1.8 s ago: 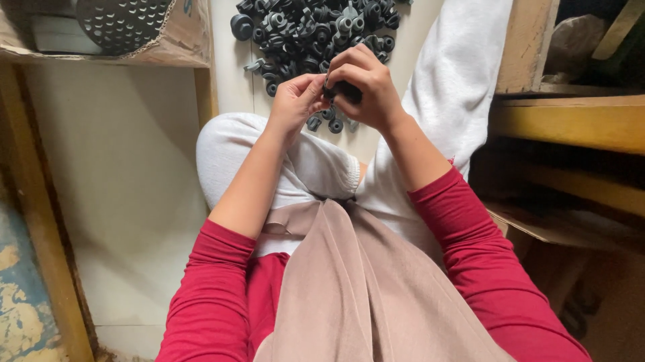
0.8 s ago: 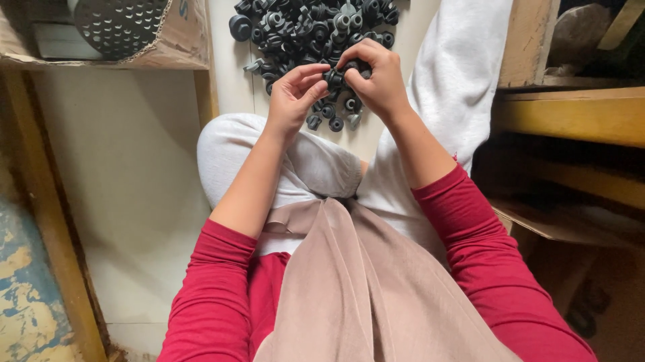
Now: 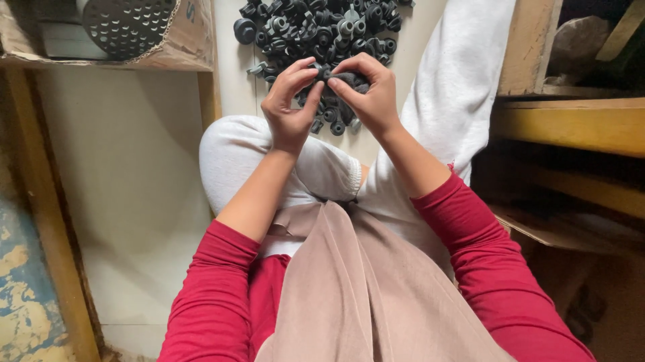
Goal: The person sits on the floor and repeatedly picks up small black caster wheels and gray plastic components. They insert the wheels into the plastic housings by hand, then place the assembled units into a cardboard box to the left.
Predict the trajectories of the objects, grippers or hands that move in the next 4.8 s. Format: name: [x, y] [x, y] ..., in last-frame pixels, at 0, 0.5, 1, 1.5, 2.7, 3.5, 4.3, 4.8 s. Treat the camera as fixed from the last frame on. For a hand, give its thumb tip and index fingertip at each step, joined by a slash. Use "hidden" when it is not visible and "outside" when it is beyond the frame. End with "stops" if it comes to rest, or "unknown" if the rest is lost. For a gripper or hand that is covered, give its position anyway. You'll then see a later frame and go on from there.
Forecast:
dark gray wiping cloth: [349, 84] [349, 87] [354, 79] [363, 77] [353, 92] [356, 82] [322, 103] [367, 43]
small black caster wheel part: [321, 72] [322, 73] [323, 74] [318, 73] [330, 72] [328, 74] [297, 63] outside
left hand: [321, 83]/[316, 72] [317, 82]/[312, 71] [314, 79]/[314, 69] [305, 72]/[306, 61] [323, 80]/[324, 66] [319, 77]/[323, 63] [293, 69]/[288, 60] outside
right hand: [331, 79]/[334, 76] [328, 80]/[333, 78] [343, 77]/[333, 67] [347, 74]/[349, 65] [344, 74]/[347, 66] [339, 69]/[336, 72] [312, 80]/[311, 69] [374, 29]/[375, 28]

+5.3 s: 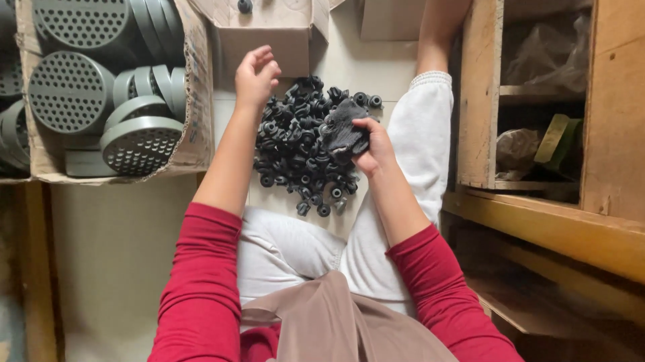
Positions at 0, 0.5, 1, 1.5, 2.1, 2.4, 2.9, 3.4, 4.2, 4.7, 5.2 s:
dark gray wiping cloth: [345, 130] [347, 141] [355, 145] [323, 162] [328, 160] [325, 170] [336, 167] [336, 174] [336, 168] [328, 181] [331, 173]
small black and gray caster wheel part: hidden hidden hidden [299, 157] [304, 156] [305, 157] [312, 160] stops
left hand: [273, 63]/[270, 47] [264, 187]/[258, 172] [261, 169]/[267, 163] [292, 162]/[295, 144] [304, 156]/[296, 152] [301, 153]/[291, 155] [317, 167]/[309, 148] [313, 161]/[311, 162] [310, 161]/[310, 159] [306, 159]/[304, 167] [309, 161]/[312, 163]
right hand: [353, 121]/[352, 120] [362, 125]/[348, 123] [373, 129]/[353, 128] [323, 147]/[322, 139] [333, 141]/[332, 135] [312, 164]/[316, 151] [322, 169]/[319, 159] [321, 171]/[316, 167] [333, 170]/[322, 161] [322, 175]/[309, 176] [329, 173]/[316, 167]

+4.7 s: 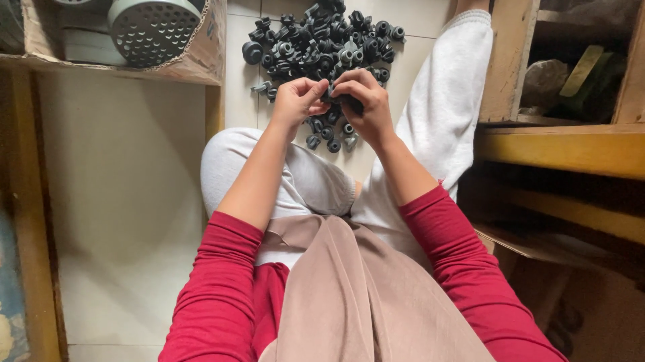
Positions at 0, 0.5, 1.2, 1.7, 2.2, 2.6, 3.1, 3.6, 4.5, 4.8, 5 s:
dark gray wiping cloth: [352, 103] [354, 96] [349, 109] [352, 102] [359, 90] [364, 84] [348, 92] [354, 98] [346, 105] [351, 98] [350, 110]
left hand: [327, 84]/[322, 94] [329, 87]/[330, 91] [328, 91]/[326, 71] [327, 85]/[328, 70] [331, 90]/[331, 72] [333, 90]/[335, 79] [330, 88]/[332, 80] [328, 90]/[325, 91] stops
right hand: [345, 98]/[333, 95] [352, 97]/[340, 87] [339, 98]/[341, 96] [342, 97]/[345, 92] [349, 90]/[349, 81] [357, 81]/[356, 71] [347, 92]/[344, 74] [344, 95]/[337, 90] [338, 102]/[333, 97] [342, 95]/[337, 91] [347, 92]/[342, 90]

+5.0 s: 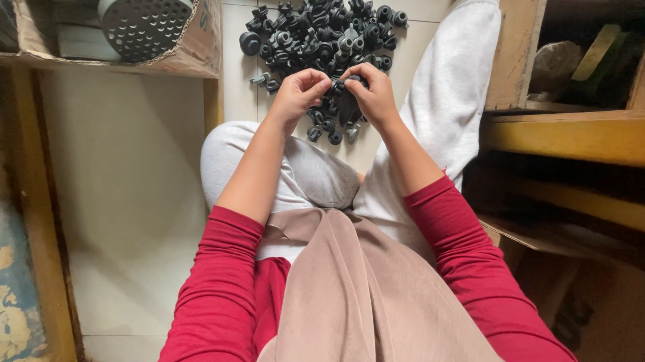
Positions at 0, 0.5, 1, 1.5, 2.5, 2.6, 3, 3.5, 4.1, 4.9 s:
dark gray wiping cloth: [351, 101] [351, 104] [353, 102] [351, 99] [353, 84] [352, 86] [355, 86] [360, 80] [358, 83] [353, 88]
small black and gray caster wheel part: [337, 85] [339, 85] [340, 84] [338, 80] [330, 74] [330, 74] [333, 75] [334, 79] [336, 88] [333, 87]
left hand: [331, 82]/[328, 85] [333, 82]/[329, 85] [333, 83]/[330, 84] [330, 81]/[328, 80] [332, 83]/[328, 66] [333, 85]/[327, 66] [333, 81]/[332, 69] [326, 79]/[333, 74] [331, 82]/[335, 82] [332, 77]/[334, 90]

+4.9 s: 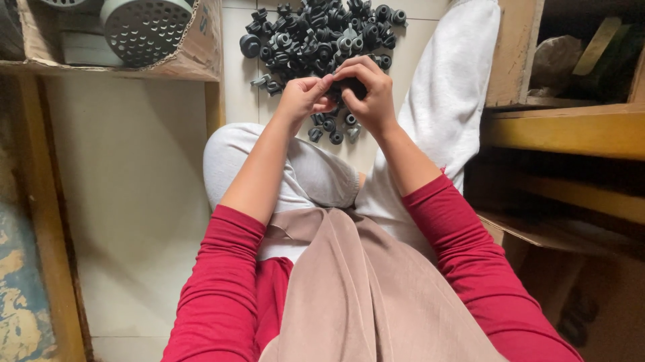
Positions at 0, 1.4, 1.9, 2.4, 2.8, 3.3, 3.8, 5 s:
left hand: [332, 78]/[333, 91] [334, 86]/[332, 63] [342, 98]/[337, 73] [337, 88]/[337, 74] [332, 82]/[331, 77] [333, 84]/[331, 74] [334, 85]/[332, 77] [325, 77]/[334, 76]
right hand: [347, 88]/[336, 79] [347, 78]/[342, 72] [350, 76]/[348, 71] [352, 85]/[342, 76] [343, 89]/[343, 81] [349, 87]/[346, 79] [351, 85]/[347, 78] [349, 79]/[345, 70]

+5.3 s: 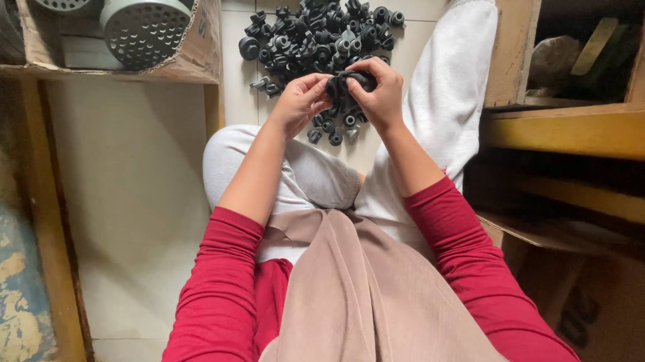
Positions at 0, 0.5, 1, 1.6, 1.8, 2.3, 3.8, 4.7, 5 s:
dark gray wiping cloth: [360, 82] [356, 87] [359, 88] [354, 87] [366, 80] [357, 88] [345, 97] [361, 84] [359, 85]
left hand: [327, 82]/[336, 81] [323, 79]/[330, 81] [316, 73]/[322, 82] [324, 79]/[330, 83] [326, 79]/[331, 80] [334, 85]/[335, 86] [325, 79]/[324, 72] [333, 84]/[329, 64] [333, 85]/[331, 64]

